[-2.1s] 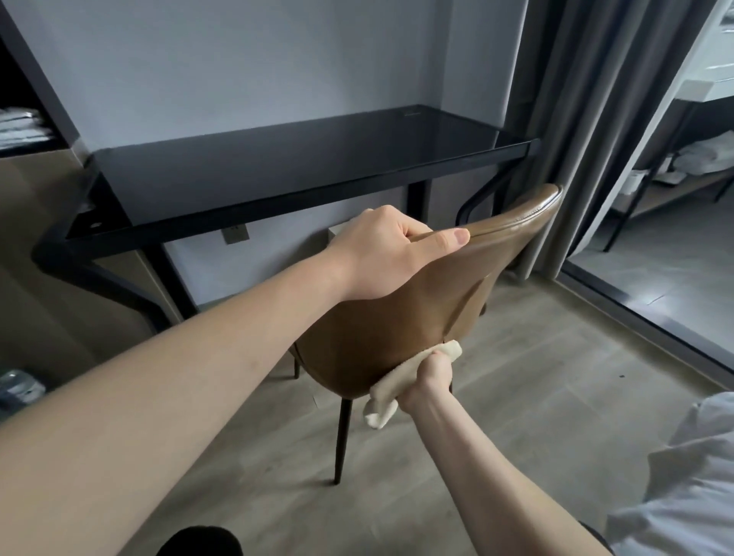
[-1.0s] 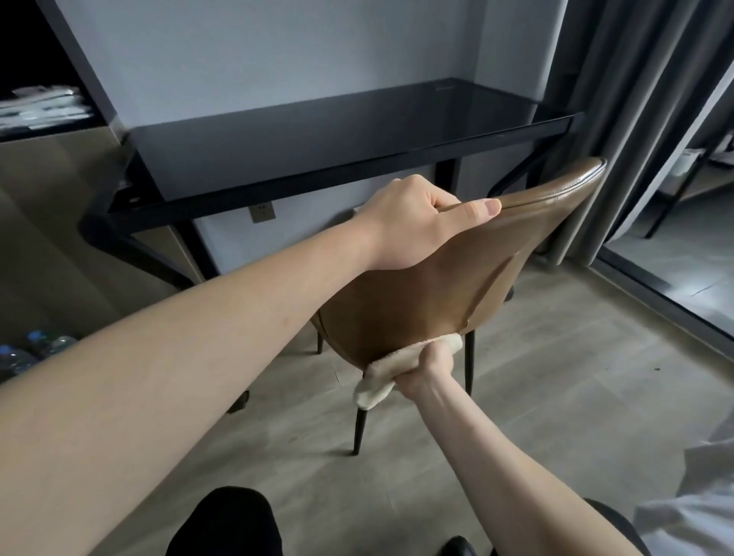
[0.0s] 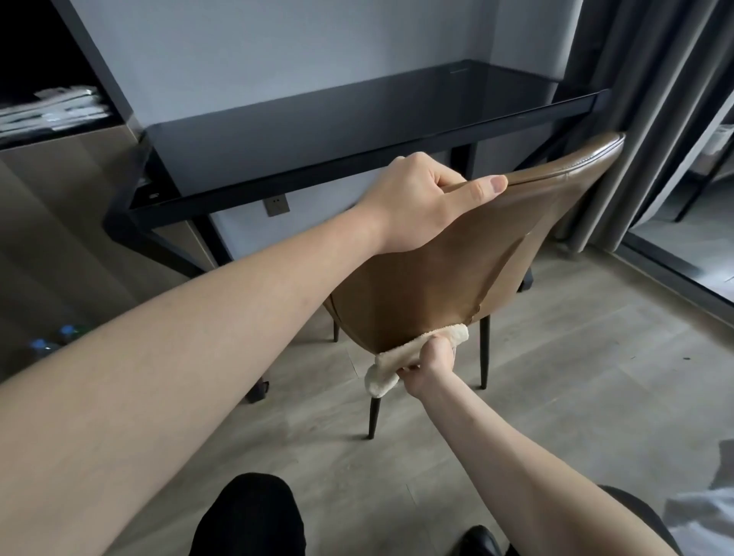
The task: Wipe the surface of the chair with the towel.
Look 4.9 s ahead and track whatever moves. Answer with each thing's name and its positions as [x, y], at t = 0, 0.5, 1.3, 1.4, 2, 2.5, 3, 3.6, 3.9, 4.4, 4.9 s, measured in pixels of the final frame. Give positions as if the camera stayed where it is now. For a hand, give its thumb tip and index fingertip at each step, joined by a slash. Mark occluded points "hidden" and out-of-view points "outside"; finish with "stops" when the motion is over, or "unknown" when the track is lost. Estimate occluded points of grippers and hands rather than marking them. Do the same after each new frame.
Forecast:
cream towel: [409, 354] [391, 343] [354, 365] [355, 354] [420, 309] [464, 285] [464, 279] [474, 299] [463, 319] [495, 288] [467, 317]
brown leather chair: [447, 269] [439, 238] [398, 226] [399, 225] [421, 232] [434, 231] [436, 226] [443, 228] [443, 225] [443, 227] [455, 220]
left hand: [499, 182]/[421, 214] [437, 173]/[399, 203] [403, 176]/[365, 201] [402, 175]/[358, 199] [412, 165]/[350, 185] [502, 163]/[463, 175] [496, 164]/[461, 179] [483, 175]/[449, 190] [477, 177]/[438, 191] [487, 176]/[451, 192] [495, 181]/[462, 177]
right hand: [441, 334]/[430, 328] [411, 326]/[405, 326] [376, 342]/[362, 350] [372, 339]/[364, 343] [448, 291]/[435, 288] [482, 268]/[486, 274] [479, 267]/[491, 270] [494, 285]/[488, 290] [483, 299]/[476, 304] [510, 276]/[501, 280] [482, 305]/[477, 309]

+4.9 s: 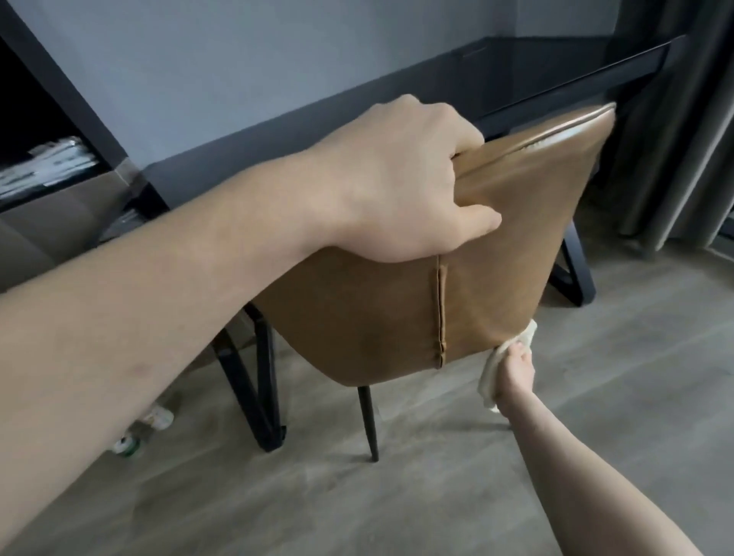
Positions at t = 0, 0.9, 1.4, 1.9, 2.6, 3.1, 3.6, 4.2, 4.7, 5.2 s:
cream towel: [502, 361] [520, 333] [520, 328] [525, 245] [537, 232] [334, 321] [502, 284] [373, 349] [486, 332] [357, 368]
brown leather chair: [434, 275] [427, 289] [431, 285] [397, 289] [386, 287] [391, 280] [384, 289] stops
left hand: [496, 208]/[439, 205] [520, 178]/[450, 214] [504, 128]/[415, 166] [364, 163]/[375, 231] [290, 199]/[254, 212] [284, 201]/[232, 218] [298, 196]/[245, 207] [283, 194]/[236, 217] [295, 192]/[240, 209] [277, 195]/[222, 220]
right hand: [522, 346]/[516, 349] [545, 318]/[541, 323] [540, 315]/[538, 316] [525, 238]/[535, 222] [543, 217]/[554, 212] [310, 298]/[383, 307] [524, 258]/[528, 264] [369, 335]/[406, 337] [498, 324]/[514, 329] [376, 352]/[377, 349]

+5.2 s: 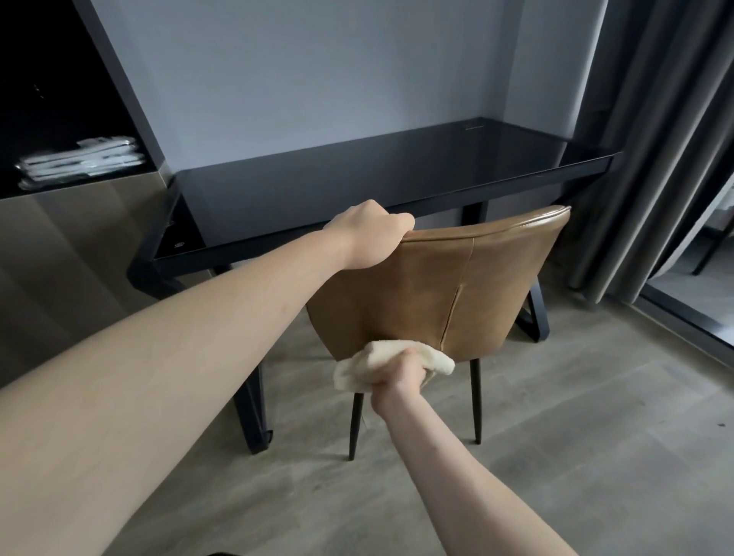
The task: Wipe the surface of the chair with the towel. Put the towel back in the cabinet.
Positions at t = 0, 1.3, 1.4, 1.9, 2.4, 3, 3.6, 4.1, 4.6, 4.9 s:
cream towel: [390, 361] [473, 378] [477, 374] [511, 297] [495, 282] [349, 144] [96, 44] [50, 65] outside outside
brown leather chair: [431, 296] [432, 301] [429, 302] [422, 305] [437, 319] [436, 321] [436, 321] [436, 321] hidden hidden
left hand: [405, 226]/[377, 237] [398, 221]/[373, 227] [401, 223]/[376, 227] [402, 220]/[377, 235] [402, 228]/[396, 264] [201, 174]/[233, 168] [11, 87]/[32, 57] [13, 45]/[20, 61] outside outside
right hand: [409, 348]/[403, 348] [484, 353]/[476, 367] [488, 351]/[481, 357] [528, 286]/[538, 273] [493, 270]/[514, 265] [342, 152]/[348, 117] [123, 42]/[106, 29] [80, 46]/[67, 59] [3, 102]/[39, 125] outside/[2, 132]

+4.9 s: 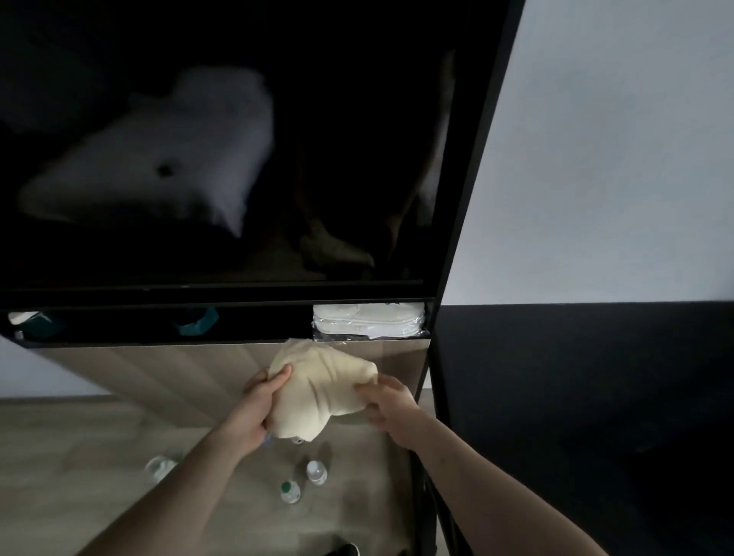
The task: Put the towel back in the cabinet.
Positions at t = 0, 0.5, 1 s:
cream towel: [318, 387] [263, 348] [270, 329]
left hand: [294, 369]/[296, 372] [240, 331]/[244, 338] [253, 337]/[234, 318]
right hand: [354, 391]/[359, 386] [282, 357]/[306, 333] [286, 346]/[298, 313]

